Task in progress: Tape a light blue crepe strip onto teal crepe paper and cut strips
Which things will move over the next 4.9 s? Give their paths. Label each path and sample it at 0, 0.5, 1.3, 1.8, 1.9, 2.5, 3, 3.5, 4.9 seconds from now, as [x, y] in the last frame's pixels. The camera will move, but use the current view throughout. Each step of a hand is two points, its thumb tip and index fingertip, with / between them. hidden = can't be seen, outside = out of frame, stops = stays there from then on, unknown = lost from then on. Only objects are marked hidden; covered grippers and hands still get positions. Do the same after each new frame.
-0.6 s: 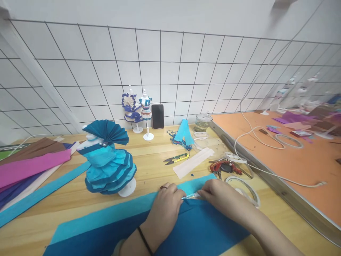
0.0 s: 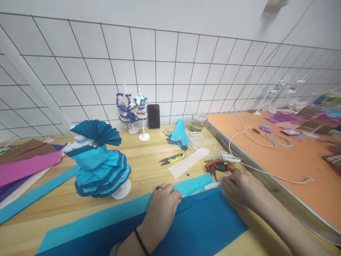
light blue crepe strip: [136, 206] [136, 206] [137, 205] [139, 204] [140, 203] [141, 203] [146, 203] [149, 200] [155, 200]
coiled white double-sided tape: [214, 186] [247, 186] [247, 186] [247, 186] [247, 186] [247, 186] [247, 186] [252, 186] [228, 191]
left hand: [180, 198]/[182, 203] [181, 198]/[184, 203] [179, 196]/[181, 202] [178, 196]/[180, 199] [178, 196]/[180, 197] [185, 194]/[182, 194] [199, 190]/[194, 186] [201, 191]/[195, 187] [216, 180]/[207, 180]
right hand: [225, 179]/[232, 192] [201, 192]/[201, 188] [195, 192]/[198, 197] [196, 191]/[200, 195] [196, 190]/[200, 195] [203, 186]/[206, 191] [211, 178]/[212, 183] [221, 176]/[224, 187] [234, 166]/[233, 173]

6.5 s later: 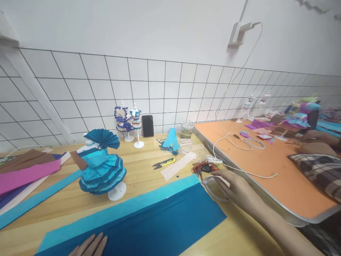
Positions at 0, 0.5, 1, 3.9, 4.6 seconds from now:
light blue crepe strip: [131, 206] [131, 206] [131, 206] [142, 201] [134, 206]
yellow and black thread snips: [165, 163] [161, 164] [200, 172] [233, 220] [226, 202]
coiled white double-sided tape: [216, 188] [223, 184] stops
right hand: [217, 178]/[211, 177] [160, 169]/[159, 163] [198, 164]/[199, 176] [225, 218]/[219, 219] [225, 207]/[221, 201]

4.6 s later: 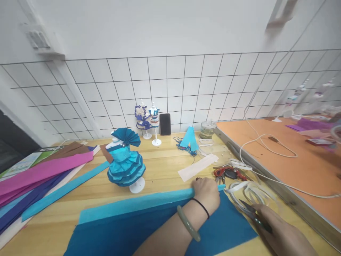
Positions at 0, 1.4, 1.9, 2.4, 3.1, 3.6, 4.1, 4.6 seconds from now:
light blue crepe strip: [152, 201] [162, 200] [152, 200] [148, 198] [177, 197] [161, 202] [160, 204] [160, 205]
teal crepe paper sheet: [152, 229] [152, 229] [152, 229] [152, 229] [152, 229] [152, 229] [166, 238] [164, 239]
yellow and black thread snips: [256, 216] hidden [250, 195] [227, 185] [233, 189] [222, 190] [202, 192] [204, 196]
left hand: [217, 193]/[214, 192] [217, 199]/[218, 194] [217, 191]/[215, 191] [219, 193]/[219, 186] [178, 205]/[172, 202] [131, 216]/[125, 214] [86, 227]/[79, 229] [81, 228]/[74, 232]

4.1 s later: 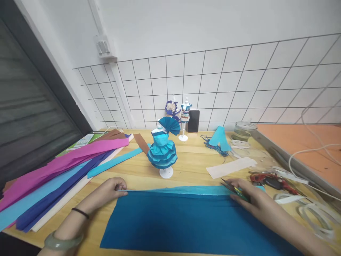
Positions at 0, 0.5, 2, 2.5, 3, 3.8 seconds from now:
left hand: [129, 192]/[124, 192] [126, 192]/[121, 193] [123, 191]/[121, 193] [123, 193]/[119, 197] [125, 196]/[118, 201] [127, 192]/[125, 184]
right hand: [231, 195]/[224, 185] [231, 198]/[226, 190] [234, 197]/[229, 191] stops

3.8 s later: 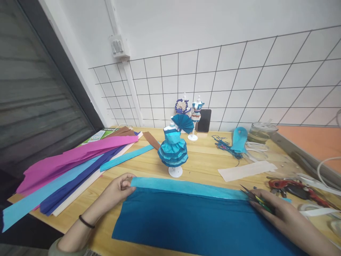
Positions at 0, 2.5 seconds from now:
light blue crepe strip: [198, 189] [179, 188]
teal crepe paper sheet: [198, 225] [189, 223]
right hand: [251, 203]/[247, 197] [259, 198]/[252, 196]

